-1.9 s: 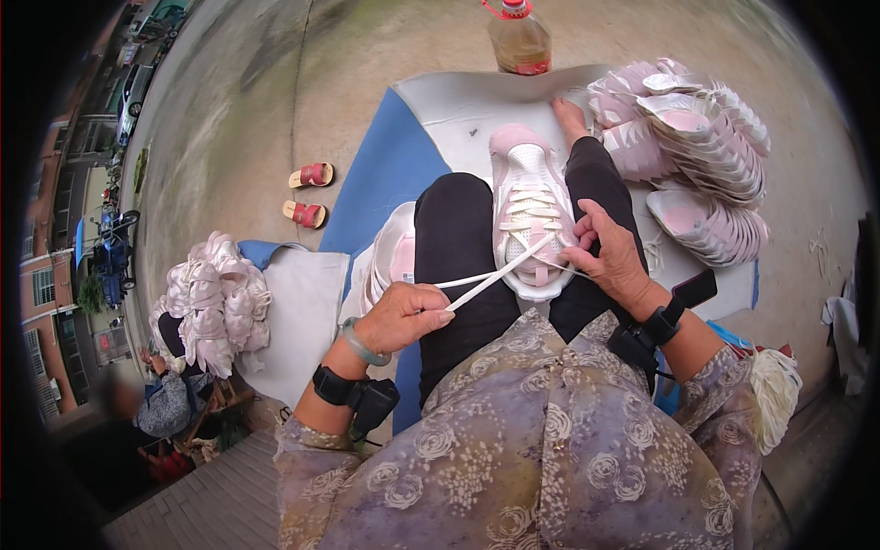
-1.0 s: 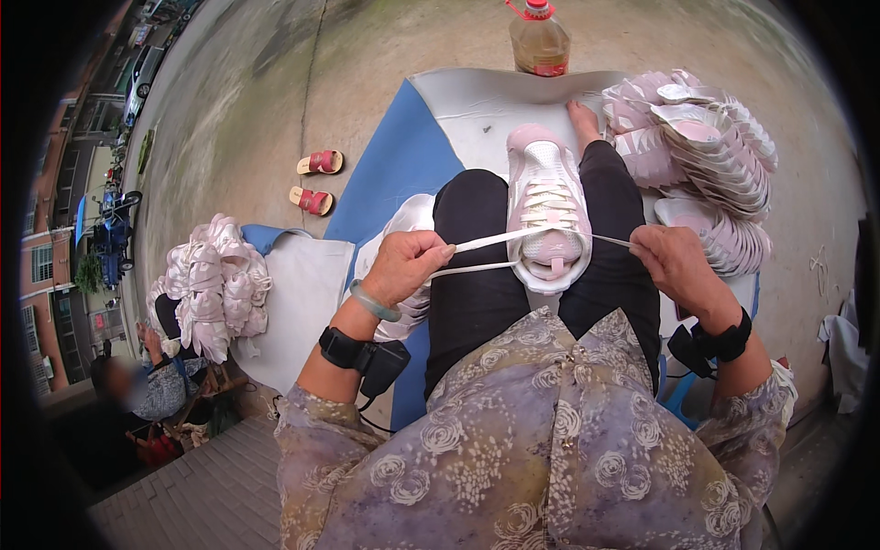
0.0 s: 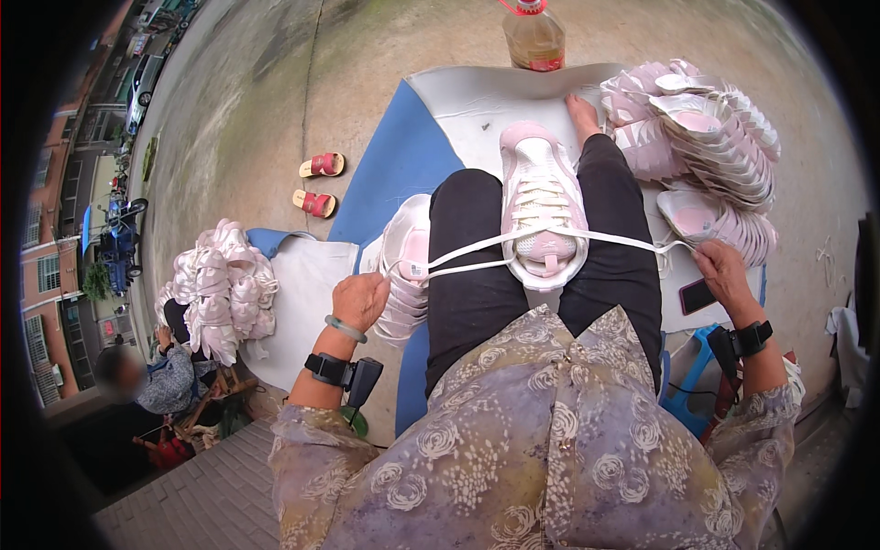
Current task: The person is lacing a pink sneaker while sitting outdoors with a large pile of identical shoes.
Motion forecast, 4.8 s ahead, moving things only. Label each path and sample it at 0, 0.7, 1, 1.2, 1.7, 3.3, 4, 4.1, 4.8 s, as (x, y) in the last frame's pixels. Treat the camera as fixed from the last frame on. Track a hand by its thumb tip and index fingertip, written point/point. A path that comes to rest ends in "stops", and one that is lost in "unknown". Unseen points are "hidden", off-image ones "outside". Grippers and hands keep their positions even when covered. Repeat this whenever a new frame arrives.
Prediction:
white shoelace: (543, 227) (546, 214) (546, 215) (546, 216) (548, 215) (566, 207) (547, 194) (548, 194) (556, 206)
left hand: (386, 280)/(377, 287) (482, 216)/(487, 230) (493, 216)/(498, 216) (495, 220)/(497, 220) (494, 212)/(494, 201) (523, 216)/(515, 204) (518, 235)/(516, 224) (516, 234)/(516, 223) (528, 234)/(528, 217)
right hand: (698, 254)/(701, 253) (602, 219)/(599, 222) (589, 219)/(585, 219) (587, 222)/(584, 223) (584, 226)/(594, 227) (589, 234)/(603, 234) (532, 241)/(536, 236) (530, 240)/(534, 235) (627, 274)/(632, 268)

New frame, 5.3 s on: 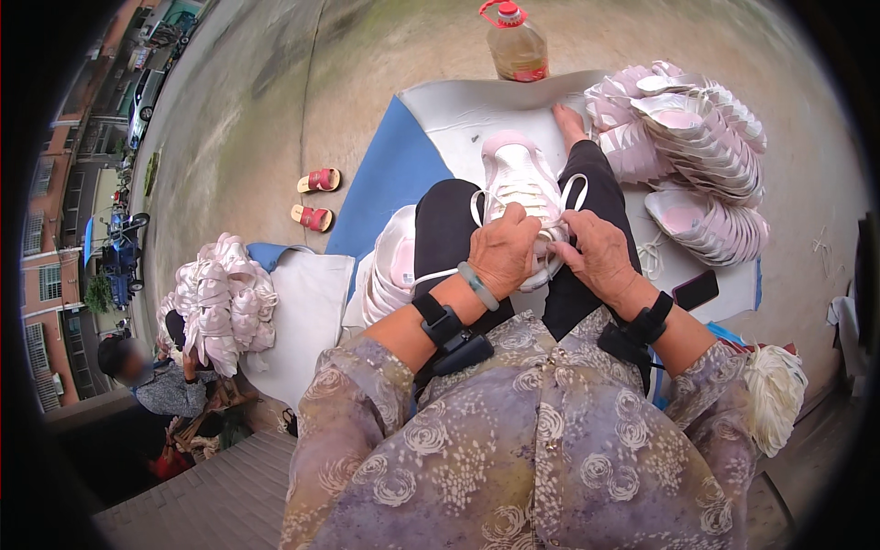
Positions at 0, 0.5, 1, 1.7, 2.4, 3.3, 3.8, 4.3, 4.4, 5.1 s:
white shoelace: (527, 202) (521, 205) (524, 211) (522, 229) (524, 216) stops
pink and white sneaker upper: (397, 252) (397, 252) (397, 252) (397, 252) (415, 251) (409, 249) (363, 223) (365, 250) (376, 242) (403, 235)
left hand: (533, 239)/(534, 231) (543, 239)/(543, 232) (509, 244)/(505, 247) (393, 253)/(398, 257) (381, 259)/(378, 256) (384, 258)/(383, 256) (314, 271)/(316, 283) (283, 284)/(287, 280) (304, 274)/(307, 276) (346, 246)/(345, 252)
right hand: (561, 249)/(566, 219) (558, 244)/(564, 229) (562, 243)/(562, 223) (599, 222)/(595, 224) (596, 297)/(576, 292) (552, 112)/(551, 114) (558, 98)/(561, 102) stops

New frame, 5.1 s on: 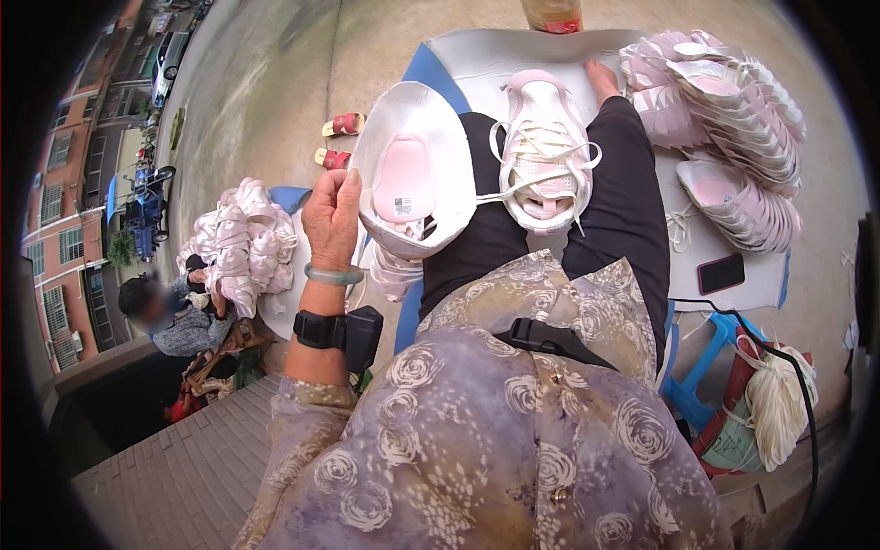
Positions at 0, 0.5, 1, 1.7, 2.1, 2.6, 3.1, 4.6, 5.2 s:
pink and white sneaker upper: (413, 170) (407, 176) (409, 172) (409, 175) (402, 180) (400, 180) (407, 180) (406, 184) (402, 187)
left hand: (352, 178)/(351, 185) (346, 181)/(355, 180) (350, 183)/(357, 180) (358, 189)/(366, 183) (352, 192)/(362, 187) (354, 195)/(364, 182) (358, 198)/(368, 185) (357, 210)/(366, 189) (356, 209)/(366, 191)

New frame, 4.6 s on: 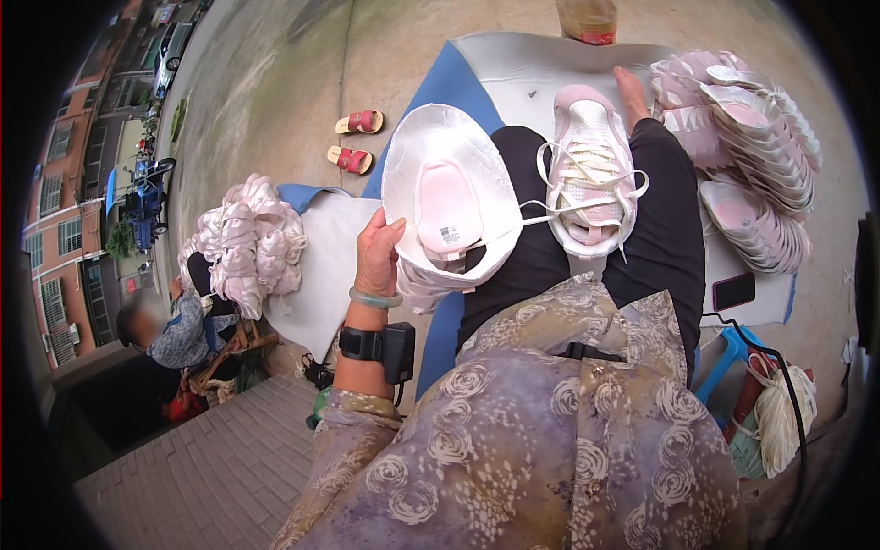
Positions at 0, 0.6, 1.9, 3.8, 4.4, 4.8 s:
pink and white sneaker upper: (451, 197) (448, 200) (446, 199) (562, 176) (574, 183) (572, 191)
left hand: (398, 222)/(405, 199) (398, 222)/(406, 201) (390, 221)/(415, 224) (591, 277)/(578, 254) (574, 305)/(576, 281) (505, 209)/(501, 201)
right hand: (614, 67)/(613, 67) (616, 69)/(615, 70) (614, 79)/(616, 84) (750, 339)/(738, 294) (584, 273)/(617, 190) (585, 259)/(619, 207)

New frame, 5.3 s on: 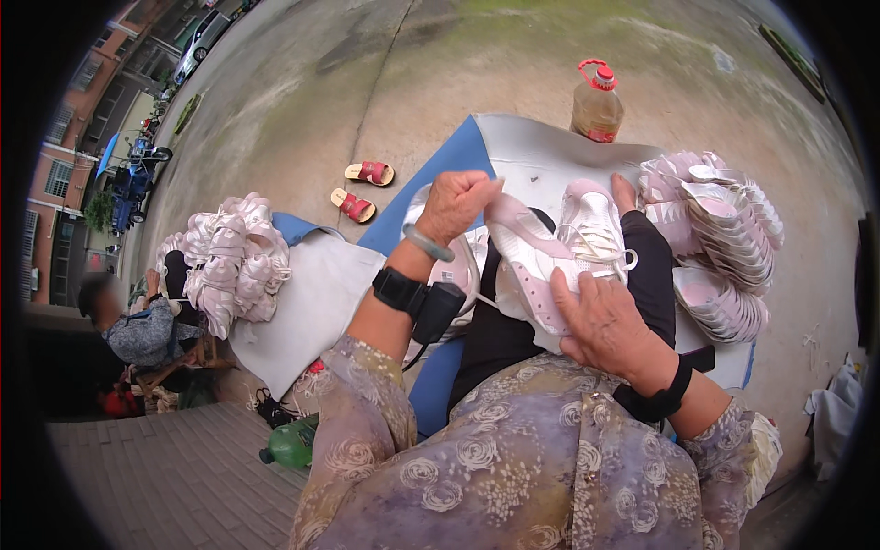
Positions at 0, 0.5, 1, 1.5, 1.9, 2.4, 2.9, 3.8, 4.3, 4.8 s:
pink and white sneaker upper: (538, 268) (583, 280) (588, 268) (589, 258) (591, 258) (606, 265) (606, 250) stops
pink and white sneaker upper: (447, 258) (459, 231) stops
white shoelace: hidden hidden hidden hidden hidden hidden hidden (735, 431) (712, 382) (708, 346)
left hand: (495, 185)/(476, 205) (530, 254)/(525, 254) (548, 293)/(535, 286) (560, 270)/(546, 269) (559, 274)/(546, 268) (545, 273)/(549, 260) (531, 261)/(532, 255) (531, 258)/(532, 248) (645, 248)/(653, 281) (644, 251)/(663, 265)
right hand: (568, 332)/(564, 271) (614, 351)/(628, 289) (617, 325)/(633, 273) (620, 276)/(626, 261) (611, 282)/(616, 259) (742, 376)/(741, 373) (734, 446)/(738, 447) (743, 440)/(743, 442) (632, 320)/(633, 313) (632, 323)/(641, 322)

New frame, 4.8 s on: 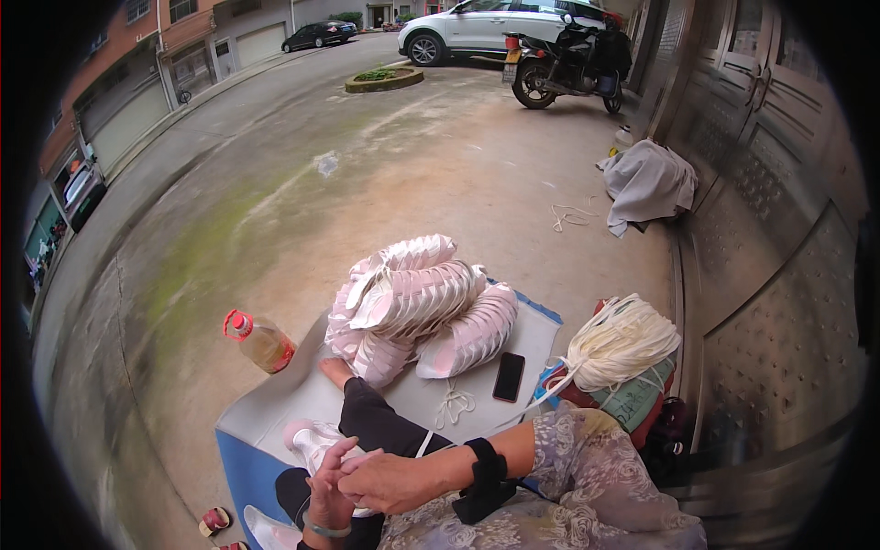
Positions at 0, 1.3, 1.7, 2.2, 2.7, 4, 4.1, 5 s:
pink and white sneaker upper: (319, 447) (319, 447) (321, 466) (330, 465) (335, 462) (340, 463) stops
white shoelace: (429, 440) (354, 463) (328, 462) (327, 456) (331, 448) (332, 448) (332, 448) (332, 456)
left hand: (307, 479)/(349, 444) (341, 495)/(343, 494) (332, 468)/(331, 466) (334, 461)/(329, 460) (328, 454)/(319, 452) (332, 454)/(323, 454) (332, 454)/(323, 454) (329, 468)/(322, 462)
right hand: (363, 502)/(367, 495) (370, 429)/(374, 428) (332, 465)/(320, 456) (328, 456)/(330, 454) (341, 443)/(342, 440) (337, 440)/(342, 439) (337, 440)/(341, 439) (338, 449)/(343, 447)

